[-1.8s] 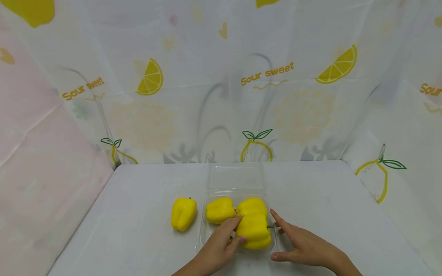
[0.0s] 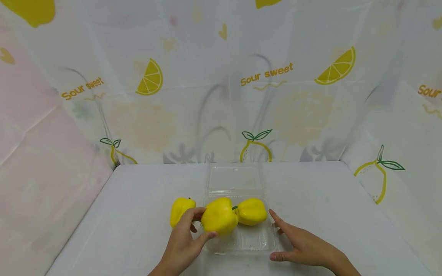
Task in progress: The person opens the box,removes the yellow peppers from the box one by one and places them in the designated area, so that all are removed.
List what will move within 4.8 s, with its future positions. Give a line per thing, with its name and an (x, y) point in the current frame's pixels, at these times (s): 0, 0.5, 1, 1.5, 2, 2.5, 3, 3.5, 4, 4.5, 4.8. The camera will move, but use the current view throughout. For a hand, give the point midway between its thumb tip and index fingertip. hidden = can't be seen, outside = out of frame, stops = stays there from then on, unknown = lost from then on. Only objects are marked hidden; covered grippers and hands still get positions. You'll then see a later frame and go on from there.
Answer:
yellow bell pepper: (220, 217) (206, 210) (193, 205) (176, 199) (166, 198) (157, 201) (157, 204) (159, 207) stops
left hand: (208, 223) (196, 218) (183, 213) (165, 208) (154, 207) (146, 208) (147, 212) (148, 214) (150, 215) stops

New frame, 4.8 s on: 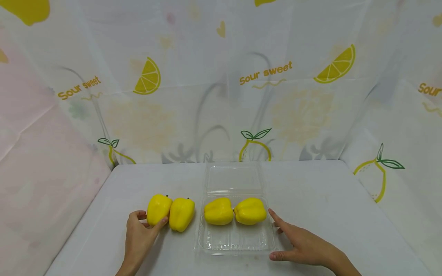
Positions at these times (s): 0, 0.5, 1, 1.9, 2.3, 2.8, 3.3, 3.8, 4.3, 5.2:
left hand: (150, 217) (149, 214) (156, 208) (185, 208) (194, 208) (202, 208) (210, 209) (216, 210) stops

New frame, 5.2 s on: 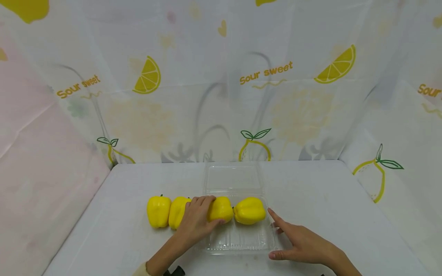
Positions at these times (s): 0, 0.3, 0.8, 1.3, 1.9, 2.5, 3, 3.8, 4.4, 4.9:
yellow bell pepper: (219, 209) (219, 207) (215, 205) (209, 204) (202, 207) (191, 211) (184, 218) (174, 230) (175, 240) (174, 245)
left hand: (216, 211) (215, 207) (211, 207) (205, 206) (197, 209) (188, 210) (181, 216) (171, 229) (171, 241) (170, 244)

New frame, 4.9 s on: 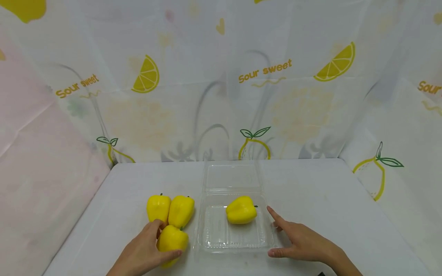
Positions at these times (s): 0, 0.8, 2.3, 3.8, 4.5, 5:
left hand: (169, 243) (168, 243) (167, 235) (201, 213) (218, 213) (226, 213)

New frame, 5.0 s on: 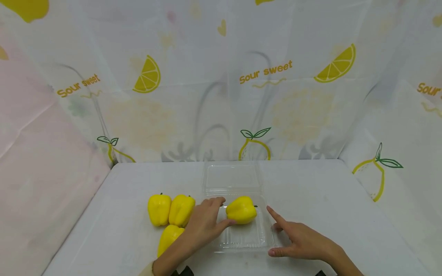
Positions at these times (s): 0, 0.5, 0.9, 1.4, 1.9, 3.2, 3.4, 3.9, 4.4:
yellow bell pepper: (241, 210) (241, 210) (242, 210) (244, 210) (243, 211) (235, 216) (232, 216) (222, 215) (215, 216)
left hand: (226, 213) (233, 213) (235, 215) (234, 215) (235, 217) (226, 223) (223, 223) (213, 224) (206, 223)

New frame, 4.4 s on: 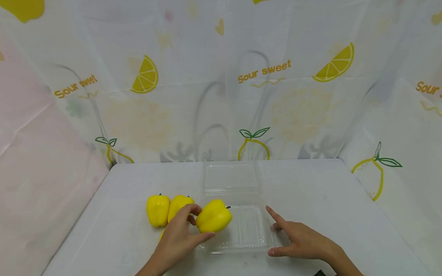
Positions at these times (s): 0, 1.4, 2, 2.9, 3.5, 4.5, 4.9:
yellow bell pepper: (214, 217) (184, 216) (174, 215) (153, 223) (143, 229) (140, 246) (142, 246)
left hand: (205, 224) (175, 221) (164, 221) (143, 227) (132, 231) (132, 248) (136, 247)

